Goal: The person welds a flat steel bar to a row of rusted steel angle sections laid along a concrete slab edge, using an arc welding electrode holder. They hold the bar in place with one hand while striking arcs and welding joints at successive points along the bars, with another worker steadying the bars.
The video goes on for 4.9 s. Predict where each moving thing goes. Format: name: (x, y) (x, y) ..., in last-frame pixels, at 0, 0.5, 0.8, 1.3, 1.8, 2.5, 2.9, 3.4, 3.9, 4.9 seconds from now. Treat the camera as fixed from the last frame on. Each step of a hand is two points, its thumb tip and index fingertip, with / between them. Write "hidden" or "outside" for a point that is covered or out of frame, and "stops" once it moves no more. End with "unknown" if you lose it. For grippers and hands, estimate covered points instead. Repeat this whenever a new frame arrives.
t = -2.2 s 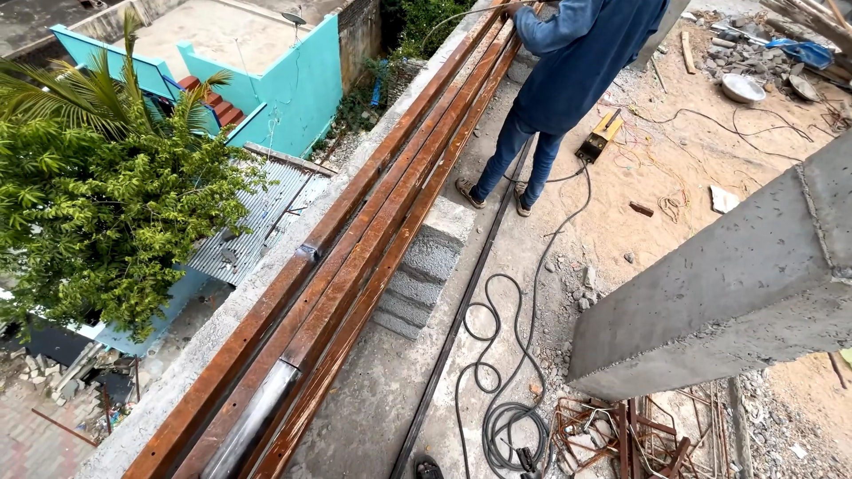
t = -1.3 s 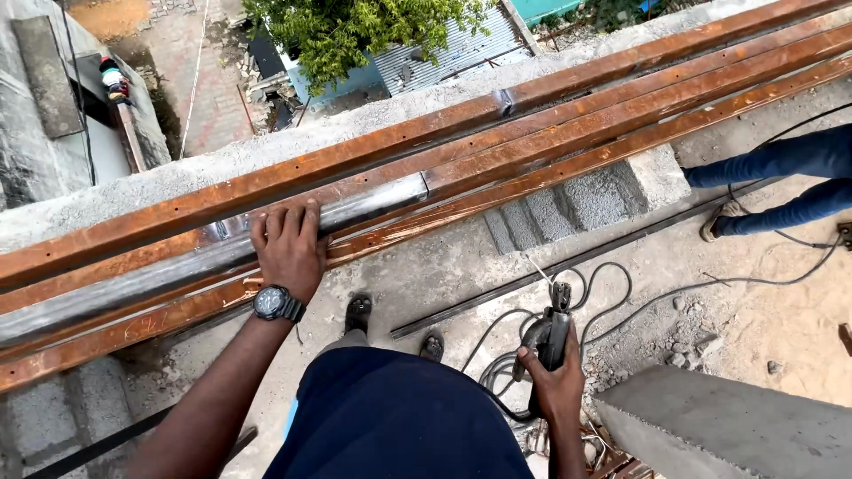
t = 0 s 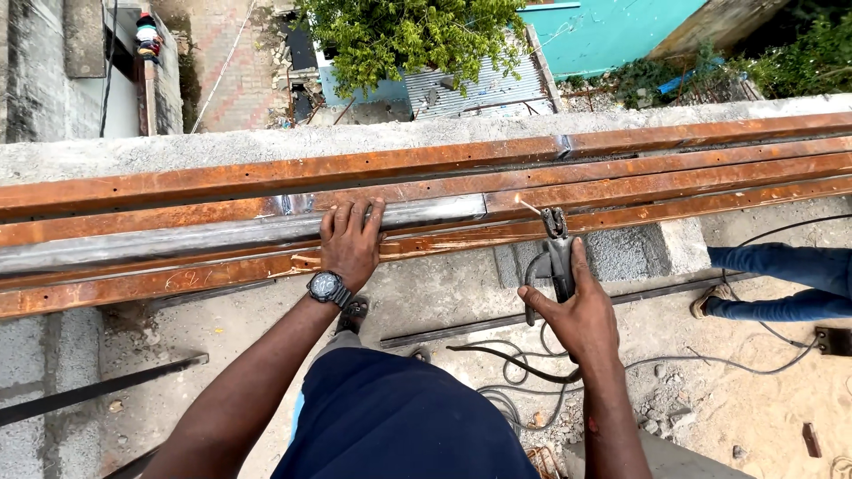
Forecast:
black welding electrode holder: (558, 258) (556, 264) (571, 253) (550, 249) (544, 253) (550, 269) (554, 278) (546, 268) (540, 276) (523, 279)
left hand: (373, 232)/(377, 201) (377, 232)/(377, 199) (374, 231)/(378, 199) (372, 234)/(369, 201) (370, 245)/(364, 207) (203, 351)/(116, 353) (48, 471)/outside (411, 362)/(379, 336) (508, 305)/(479, 281) (500, 306)/(489, 296)
right hand: (519, 294)/(581, 243) (516, 300)/(578, 251) (524, 288)/(592, 237) (513, 284)/(571, 237) (507, 289)/(565, 242) (501, 295)/(522, 241) (520, 320)/(573, 258) (513, 311)/(563, 247) (504, 311)/(561, 254) (488, 318)/(542, 260)

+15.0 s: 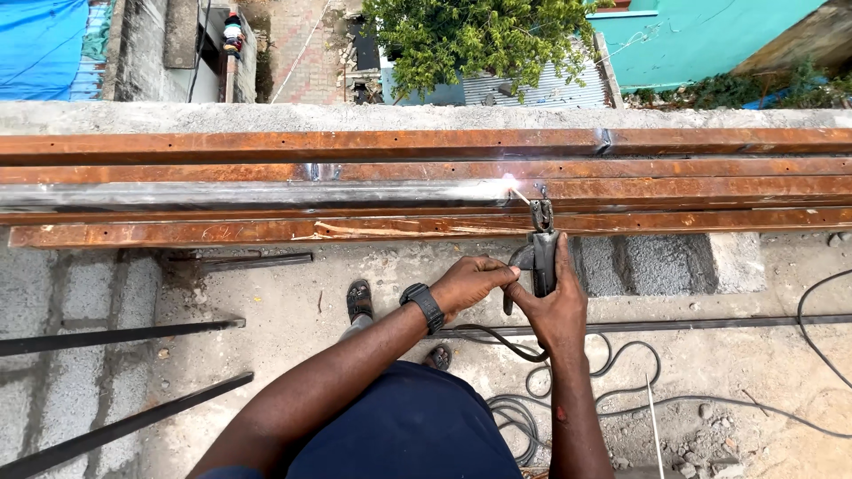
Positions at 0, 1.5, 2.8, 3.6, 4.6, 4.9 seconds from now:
black welding electrode holder: (543, 253) (555, 272) (538, 258) stops
left hand: (515, 272)/(512, 281) (529, 290)/(526, 297) (509, 276)/(510, 286) stops
right hand: (500, 287)/(563, 239) (511, 296)/(577, 258) (495, 287)/(559, 241) stops

